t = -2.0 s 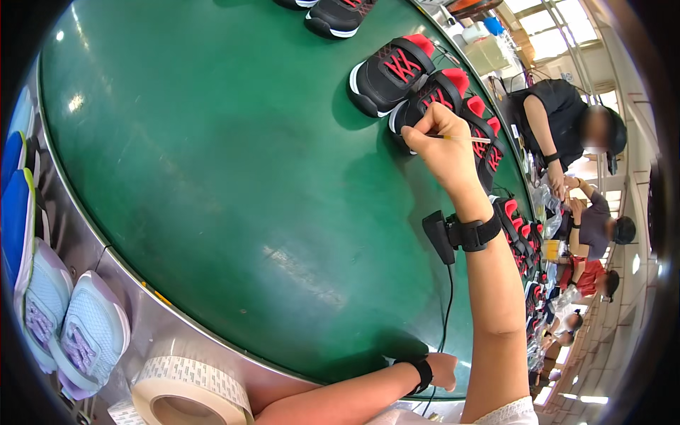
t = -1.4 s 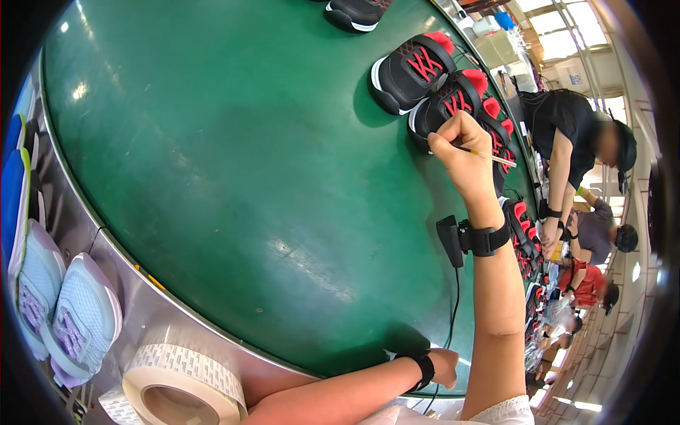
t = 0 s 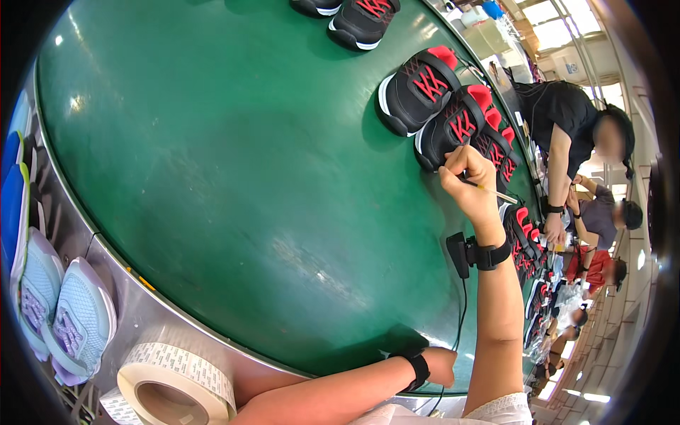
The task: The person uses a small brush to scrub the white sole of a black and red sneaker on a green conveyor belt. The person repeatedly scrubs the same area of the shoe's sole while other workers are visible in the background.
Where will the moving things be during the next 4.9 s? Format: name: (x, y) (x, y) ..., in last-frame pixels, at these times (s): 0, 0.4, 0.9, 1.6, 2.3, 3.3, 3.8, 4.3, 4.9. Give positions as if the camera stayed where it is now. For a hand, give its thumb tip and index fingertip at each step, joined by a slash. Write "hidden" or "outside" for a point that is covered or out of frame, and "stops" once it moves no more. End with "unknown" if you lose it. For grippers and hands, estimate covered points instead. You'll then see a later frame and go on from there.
small thin-handled brush: (477, 186) (503, 181) (466, 161) (476, 168) (483, 188) (483, 108) (461, 116) (469, 128) (479, 146)
right hand: (443, 169)/(459, 174) (466, 162)/(481, 170) (424, 139)/(441, 148) (439, 145)/(451, 154) (450, 167)/(463, 176) (441, 88)/(454, 96) (420, 102)/(436, 110) (433, 113)/(446, 121) (446, 131)/(459, 138)

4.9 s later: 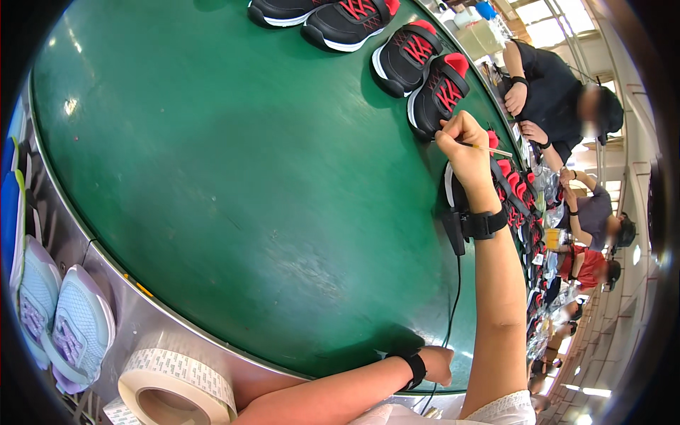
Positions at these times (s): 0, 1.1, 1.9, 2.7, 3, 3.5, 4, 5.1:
small thin-handled brush: (473, 147) (470, 101) (470, 123) (482, 134) (458, 80) (439, 78) (437, 101) (465, 140)
right hand: (440, 133)/(453, 140) (431, 87)/(443, 92) (436, 110)/(448, 116) (453, 121)/(466, 128) (407, 64)/(421, 71) (395, 72)/(411, 79) (398, 97)/(411, 102) (428, 129)/(439, 135)

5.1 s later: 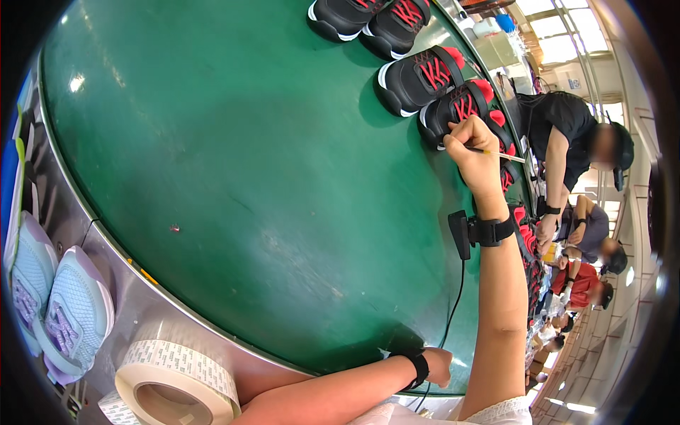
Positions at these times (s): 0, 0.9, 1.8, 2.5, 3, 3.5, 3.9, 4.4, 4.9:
small thin-handled brush: (482, 152) (496, 169) (475, 156) (482, 178) (511, 135) (486, 125) (483, 133) (491, 148) (494, 159)
right hand: (448, 137)/(458, 144) (462, 152)/(474, 160) (436, 136)/(449, 145) (446, 158)/(460, 166) (474, 115)/(483, 122) (450, 110)/(462, 118) (449, 120)/(462, 127) (460, 137)/(470, 142) (464, 148)/(474, 152)

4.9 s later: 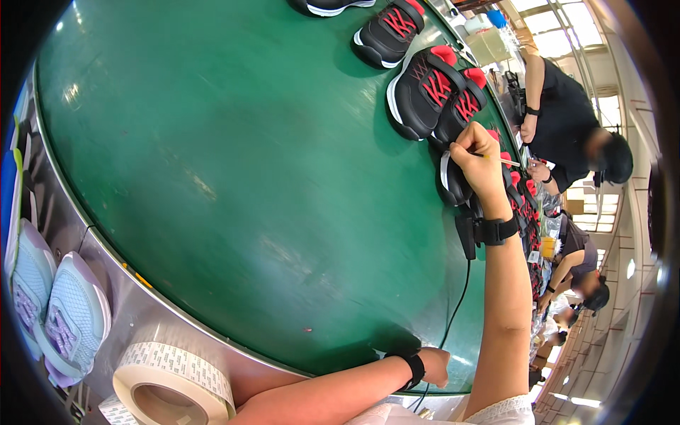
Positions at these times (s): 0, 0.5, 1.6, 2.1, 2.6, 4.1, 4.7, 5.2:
small thin-handled brush: (484, 156) (494, 169) (467, 198) (473, 210) (477, 217) (478, 154) (483, 173) (487, 184)
right hand: (454, 146)/(464, 150) (463, 151)/(475, 157) (445, 174)/(453, 180) (452, 186)/(461, 193) (458, 196)/(467, 203) (449, 135)/(458, 142) (458, 156)/(466, 161) (464, 164)/(472, 173)

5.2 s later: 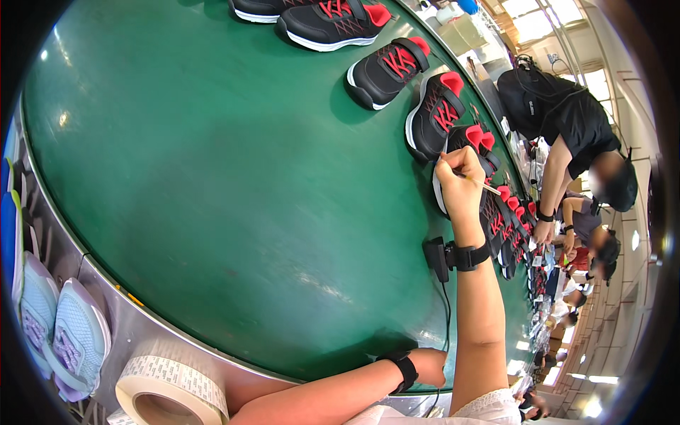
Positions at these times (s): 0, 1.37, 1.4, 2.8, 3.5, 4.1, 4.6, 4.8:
small thin-handled brush: (467, 177) (440, 129) (440, 130) (475, 132) (413, 82) (412, 63) (409, 74) (418, 78)
right hand: (442, 160)/(451, 168) (404, 116)/(412, 119) (406, 117)/(413, 120) (438, 113)/(446, 118) (373, 75)/(380, 76) (374, 72)/(387, 75) (378, 84)/(391, 86) (383, 89)/(398, 90)

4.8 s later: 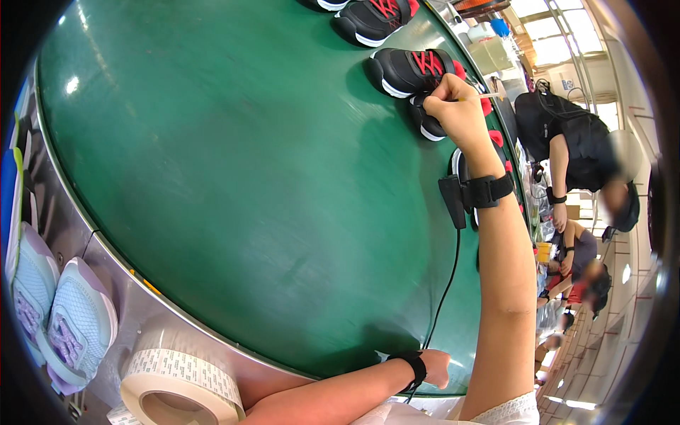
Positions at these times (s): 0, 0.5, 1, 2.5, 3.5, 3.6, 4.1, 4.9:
small thin-handled brush: (461, 98) (470, 125) (476, 134) (482, 127) (480, 149) (481, 152) (484, 167) (487, 118)
right hand: (427, 101)/(440, 105) (439, 121)/(448, 124) (444, 129)/(452, 133) (443, 117)/(451, 119) (447, 141)/(458, 143) (448, 146)/(458, 148) (453, 163)/(463, 163) (453, 111)/(461, 114)

